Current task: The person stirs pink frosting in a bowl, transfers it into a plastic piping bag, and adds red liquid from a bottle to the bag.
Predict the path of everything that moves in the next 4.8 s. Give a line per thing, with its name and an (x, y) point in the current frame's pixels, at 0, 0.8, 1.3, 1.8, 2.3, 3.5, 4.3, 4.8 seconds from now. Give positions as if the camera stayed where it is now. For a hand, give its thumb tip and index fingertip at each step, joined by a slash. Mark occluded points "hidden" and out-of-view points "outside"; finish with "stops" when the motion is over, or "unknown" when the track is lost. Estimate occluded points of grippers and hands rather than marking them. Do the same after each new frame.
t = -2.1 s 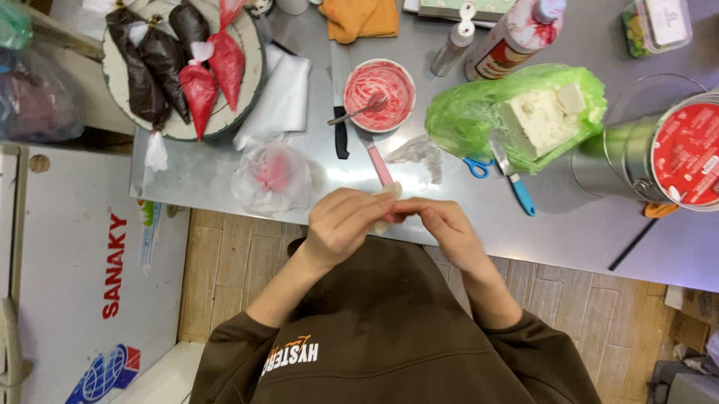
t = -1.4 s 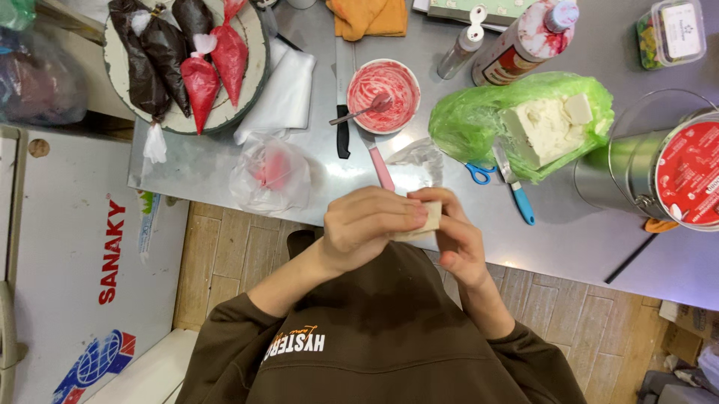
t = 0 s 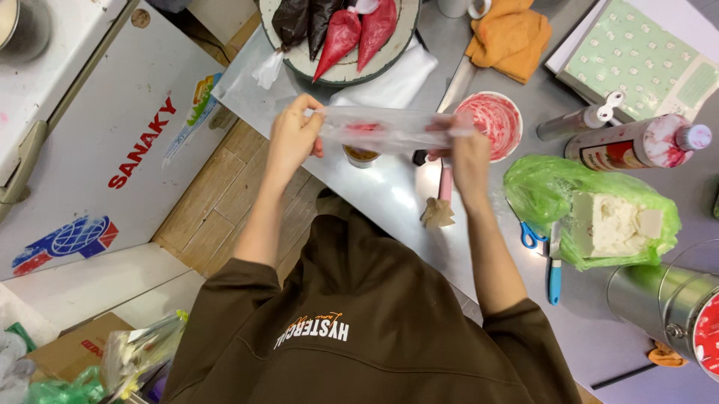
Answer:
clear piping bag with pink frosting: (376, 129) (508, 98) (487, 141) (481, 165) (549, 176) (583, 190) (518, 199) (481, 224)
left hand: (326, 114)/(327, 115) outside/(495, 18) (547, 47)/(537, 45) (570, 110)/(603, 70) (559, 169)/(625, 72) (486, 200)/(489, 202) (488, 200)/(506, 177) (470, 211)/(471, 205)
right hand: (453, 125)/(428, 127) (467, 153)/(468, 127) (447, 202)/(458, 186) (449, 228)/(459, 215) (538, 188)/(514, 178) (596, 210)/(573, 181) (481, 216)/(465, 212) (497, 228)/(477, 226)

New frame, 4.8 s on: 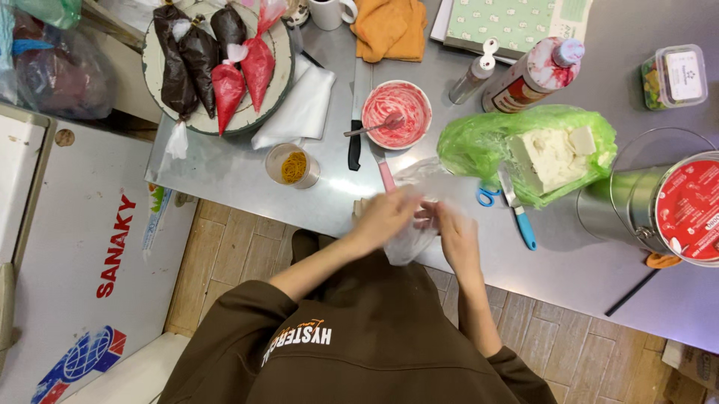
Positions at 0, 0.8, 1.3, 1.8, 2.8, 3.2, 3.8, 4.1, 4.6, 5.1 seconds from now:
clear piping bag with pink frosting: (422, 211) (417, 217) (416, 182) (363, 171) (348, 170) (346, 173) (353, 175) (353, 175) (348, 174) (335, 168)
pale purple bottle cap: (568, 52) (568, 52) (568, 52) (563, 58) (557, 53) (553, 59) (559, 57) (558, 60) (562, 48) (482, 182)
left hand: (411, 201)/(413, 193) (444, 216)/(438, 189) (438, 204)/(428, 180) (402, 201)/(391, 178) (392, 206)/(381, 182) (390, 208)/(379, 184) (393, 211)/(383, 185) (392, 212)/(382, 186) (391, 213)/(381, 185) (389, 209)/(376, 182)
right hand: (441, 206)/(426, 210) (479, 215)/(470, 228) (588, 143)/(576, 143) (558, 63)/(576, 51) (553, 67)/(571, 46) (544, 57)/(575, 49) (555, 70)/(573, 39) (547, 60)/(589, 40) (557, 50)/(579, 42) (475, 193)/(477, 171)

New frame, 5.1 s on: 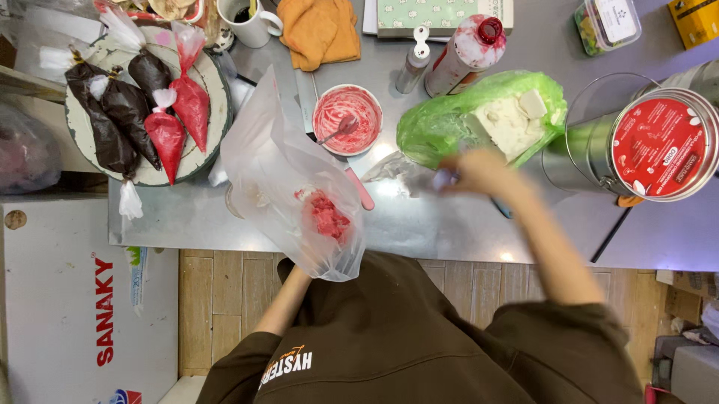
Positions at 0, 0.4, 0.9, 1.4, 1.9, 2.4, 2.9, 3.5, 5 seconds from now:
clear piping bag with pink frosting: (298, 196) (296, 196) (282, 197) (289, 195) (314, 185) (348, 148) (356, 146) (360, 145) (294, 163)
red-stained white bottle: (464, 56) (464, 56) (464, 56) (464, 56) (475, 75) (540, 80) (525, 73) (522, 71) (518, 64)
pale purple bottle cap: (444, 180) (421, 195) (393, 170) (389, 175) (389, 175) hidden hidden hidden hidden
left hand: (361, 224)/(343, 200) (358, 223)/(339, 198) (344, 225)/(320, 203) (348, 226)/(325, 204) (357, 224)/(336, 201) (370, 201)/(346, 174) (378, 198)/(351, 173) (381, 195)/(350, 162) (380, 177)/(364, 148)
right hand: (440, 190)/(438, 167) (418, 206)/(421, 184) (392, 182)/(399, 162) (456, 114)/(510, 91) (447, 93)/(510, 58) (495, 118)/(518, 102) (493, 110)/(494, 98) (511, 99)/(491, 104) (491, 112)/(547, 43)

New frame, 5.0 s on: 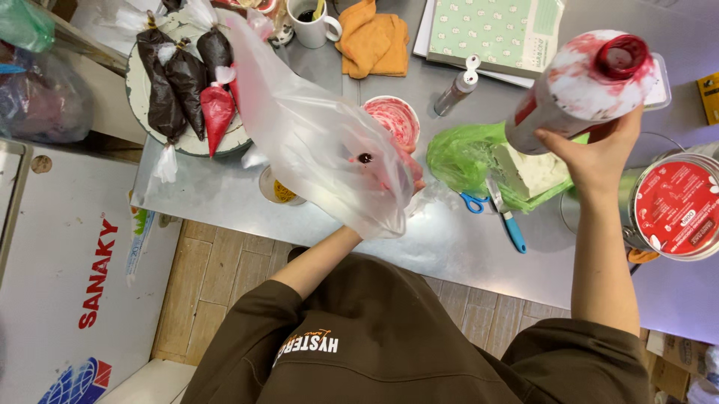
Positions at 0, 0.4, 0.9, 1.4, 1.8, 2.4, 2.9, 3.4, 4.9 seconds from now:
clear piping bag with pink frosting: (337, 151) (346, 152) (336, 159) (369, 178) (358, 187) (367, 170) (382, 167) (380, 168) (375, 199)
red-stained white bottle: (575, 95) (571, 59) (518, 81) (512, 90) stops
left hand: (417, 180)/(406, 150) (421, 184)/(413, 151) (411, 202)/(408, 171) (413, 199)/(407, 170) (408, 201)/(400, 174) (414, 203)/(404, 177) (416, 204)/(406, 180) (416, 207)/(408, 183) unknown
right hand: (539, 136)/(604, 82) (541, 80)/(614, 51) (497, 88)/(554, 77) (442, 211)/(451, 172) (424, 201)/(431, 195) (422, 204)/(420, 197) (437, 178)/(434, 149) (394, 175)/(415, 139) (410, 189)/(409, 180)

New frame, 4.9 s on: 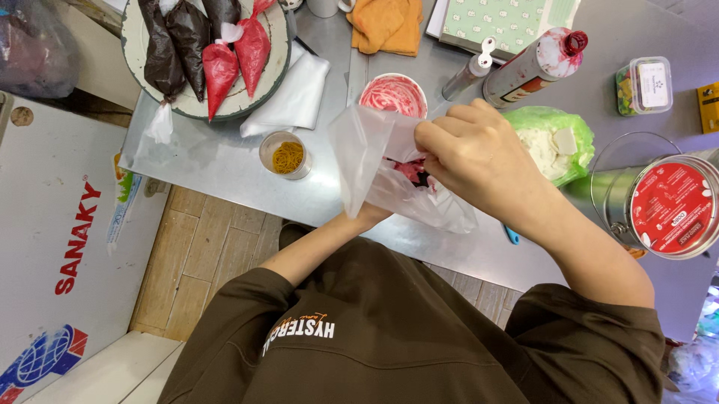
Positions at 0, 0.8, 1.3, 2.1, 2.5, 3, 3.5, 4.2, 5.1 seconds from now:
clear piping bag with pink frosting: (393, 168) (401, 170) (398, 158) (383, 148) (386, 154) (389, 157) (408, 157) (425, 169) (441, 147)
right hand: (429, 161)/(431, 150) (431, 165)/(431, 151) (439, 172)/(445, 143) (449, 205)/(470, 186) (439, 195)/(436, 182) (448, 198)/(456, 182) (465, 169)/(470, 167) (468, 180)/(476, 173) (471, 183)/(482, 191)

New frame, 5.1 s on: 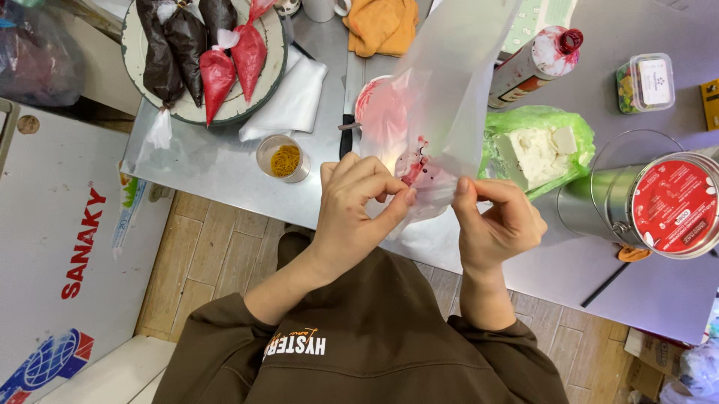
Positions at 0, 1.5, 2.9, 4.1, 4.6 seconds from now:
clear piping bag with pink frosting: (429, 140) (407, 158) (410, 166) (473, 168) (405, 137)
crumpled beige tissue: hidden (388, 196) (354, 194) (330, 208) (330, 208)
left hand: (415, 198)/(405, 201) (380, 194)/(380, 183) (343, 179)/(344, 128) (430, 209)/(426, 150) (356, 99)/(352, 107)
right hand: (461, 175)/(472, 183) (442, 193)/(447, 196) (456, 202)/(469, 206) (422, 209)/(436, 158) (404, 210)/(418, 177)

